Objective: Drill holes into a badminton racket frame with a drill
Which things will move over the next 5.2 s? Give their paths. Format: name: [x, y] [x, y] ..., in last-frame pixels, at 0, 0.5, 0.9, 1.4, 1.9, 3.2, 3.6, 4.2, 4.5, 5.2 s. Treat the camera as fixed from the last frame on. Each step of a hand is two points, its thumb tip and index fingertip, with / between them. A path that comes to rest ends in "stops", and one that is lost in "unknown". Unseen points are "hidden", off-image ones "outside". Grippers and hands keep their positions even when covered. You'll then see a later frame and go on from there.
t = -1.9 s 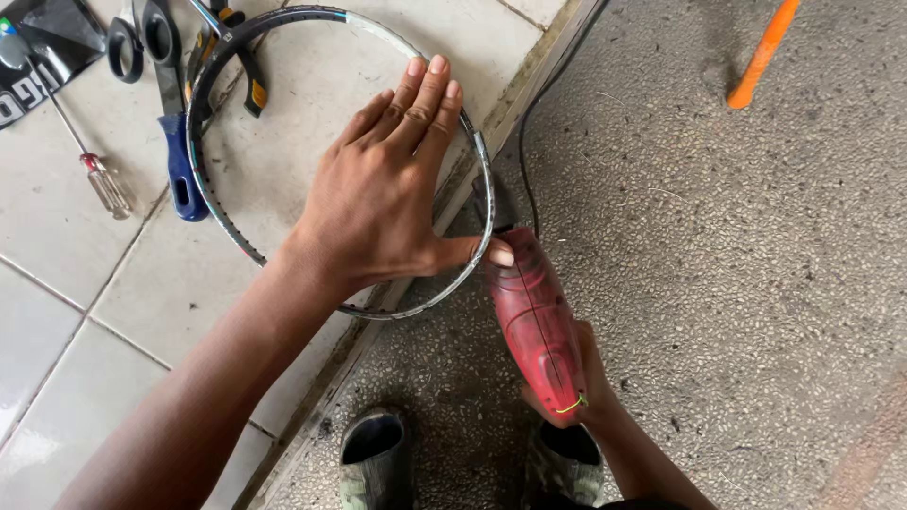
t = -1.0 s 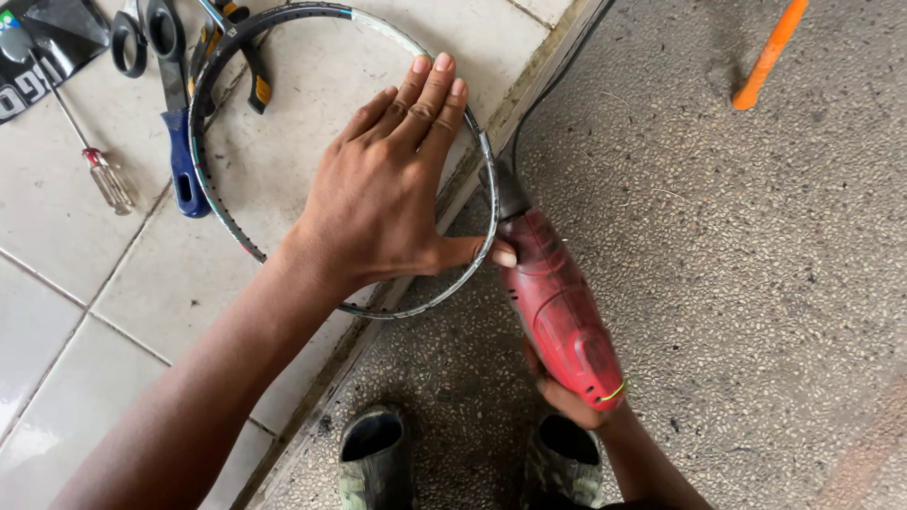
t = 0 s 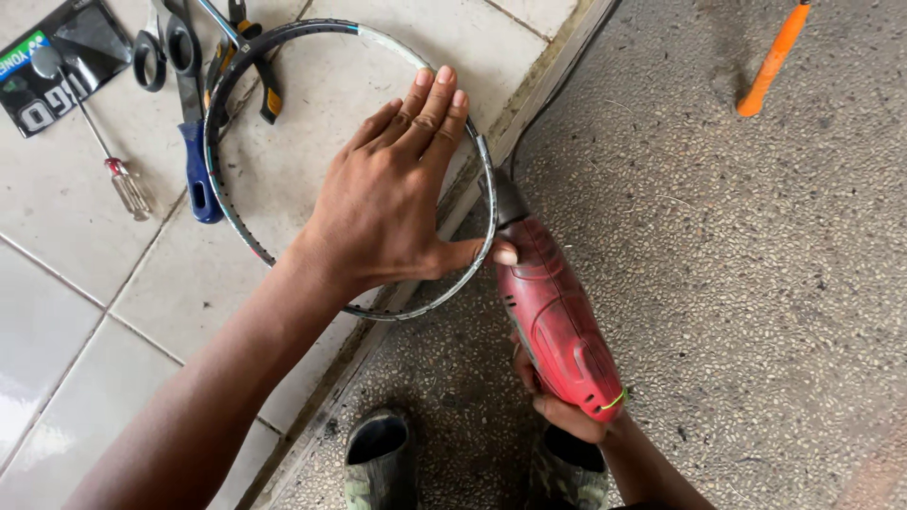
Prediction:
red electric drill: [557, 309] [571, 315] [572, 327] [557, 306] [549, 305] [567, 304] [578, 321] [578, 323] [556, 320] [575, 316]
left hand: [507, 257]/[461, 94] [502, 261]/[458, 96] [508, 272]/[456, 94] [504, 260]/[460, 92] [487, 250]/[461, 94] [500, 261]/[456, 97] [510, 264]/[454, 95] [507, 268]/[451, 97] [506, 259]/[452, 94] [508, 259]/[455, 96]
right hand: [553, 313]/[517, 311] [554, 411]/[527, 362] [573, 508]/[562, 478] [529, 464]/[525, 448] [540, 473]/[533, 447] [544, 391]/[525, 337] [551, 409]/[535, 343] [539, 402]/[535, 360] [528, 396]/[521, 352] [542, 400]/[530, 341]

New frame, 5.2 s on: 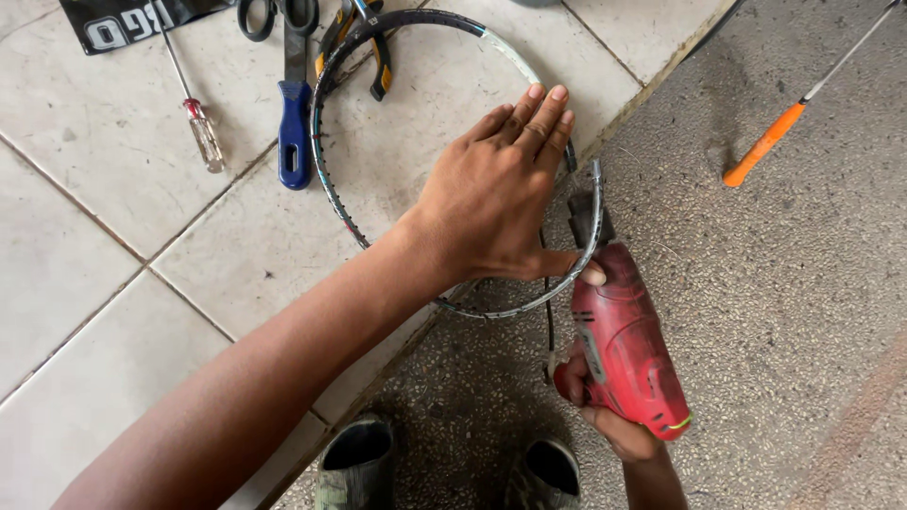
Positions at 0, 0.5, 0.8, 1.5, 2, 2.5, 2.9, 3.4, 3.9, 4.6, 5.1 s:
red electric drill: [624, 334] [637, 347] [637, 343] [623, 325] [607, 331] [598, 335] [630, 323] [631, 330] [613, 327] [630, 322] [629, 327]
right hand: [585, 411]/[573, 353] [602, 432]/[585, 364] [604, 432]/[584, 364] [581, 402]/[568, 350] [602, 380]/[575, 357] [592, 341]/[574, 328] [592, 408]/[579, 343] [592, 412]/[578, 347] [620, 333]/[585, 324] [592, 404]/[578, 336] [594, 409]/[580, 340]

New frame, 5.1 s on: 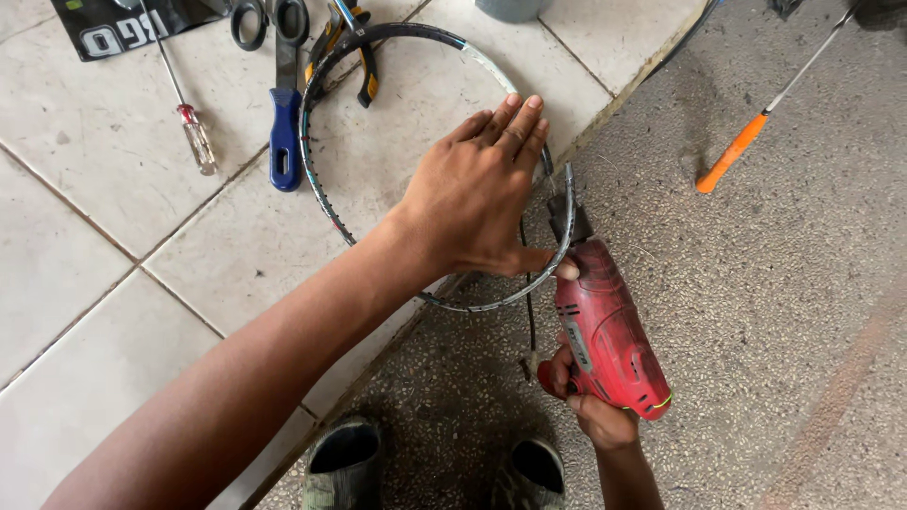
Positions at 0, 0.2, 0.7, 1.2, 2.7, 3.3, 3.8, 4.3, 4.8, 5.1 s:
red electric drill: [607, 323] [603, 333] [579, 319] [620, 322] [564, 328] [607, 325] [604, 323] [603, 333] [596, 328] [591, 313]
right hand: [574, 402]/[561, 336] [569, 409]/[559, 346] [548, 387]/[545, 334] [587, 407]/[569, 344] [559, 392]/[552, 334] [575, 402]/[562, 343] [570, 399]/[557, 338] [565, 406]/[554, 346] [560, 398]/[552, 340] [554, 383]/[548, 329]

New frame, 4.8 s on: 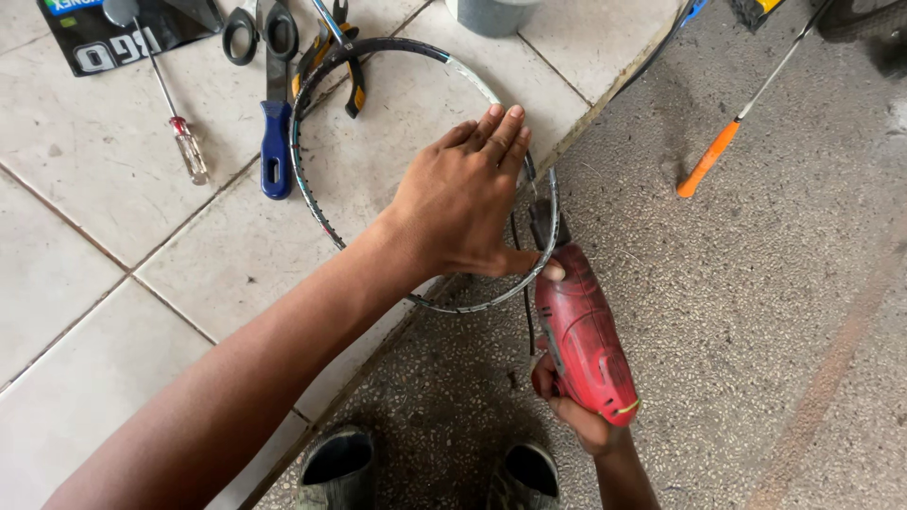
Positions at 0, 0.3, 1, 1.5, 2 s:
red electric drill: [582, 329] [577, 314] [663, 265] [609, 42] [584, 17]
unstrung badminton racket with blue grip: [422, 174] [421, 173] [410, 178] [395, 180] [398, 178]
left hand: [557, 275]/[528, 126] [554, 272]/[526, 125] [534, 279]/[528, 130] [488, 224]/[502, 68] [495, 321]/[470, 300]
right hand: [549, 398]/[540, 342] [543, 383]/[536, 331] [648, 367]/[653, 299] [567, 127]/[609, 80] [543, 108]/[604, 71]

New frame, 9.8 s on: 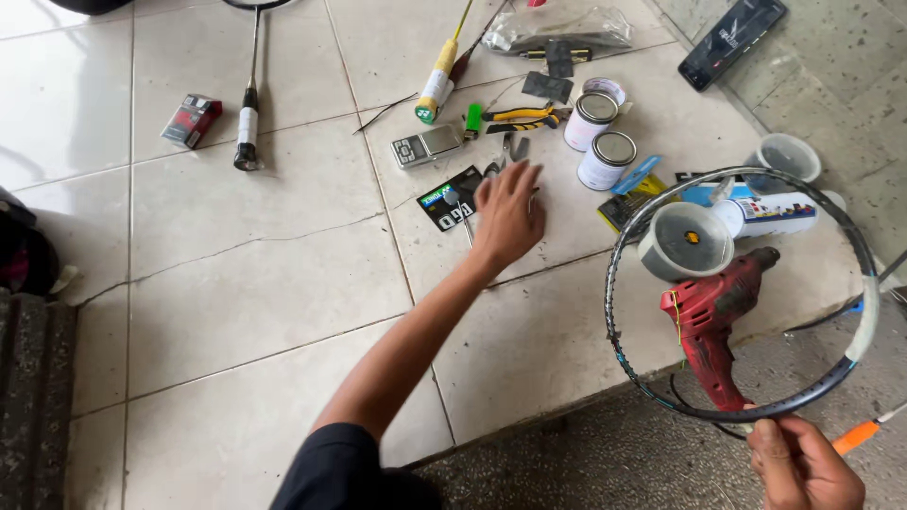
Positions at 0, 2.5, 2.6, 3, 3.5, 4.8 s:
red electric drill: [713, 315] [713, 315] [713, 315] [713, 315] [713, 315] [904, 471]
unstrung badminton racket with blue grip: [741, 293] [279, 182] [306, 181] [615, 350] [578, 325] [587, 347]
black Yonex string packet: [452, 200] [433, 200] stops
left hand: [532, 206]/[534, 167] [132, 239]/[132, 241] [126, 269]/[164, 247] [609, 471]/[622, 448] [581, 425]/[589, 412] [574, 460]/[582, 437]
right hand: [766, 424]/[760, 426] [813, 478]/[838, 450] [824, 483]/[838, 452] [817, 435]/[852, 415] [711, 348]/[774, 345] outside/[831, 426]

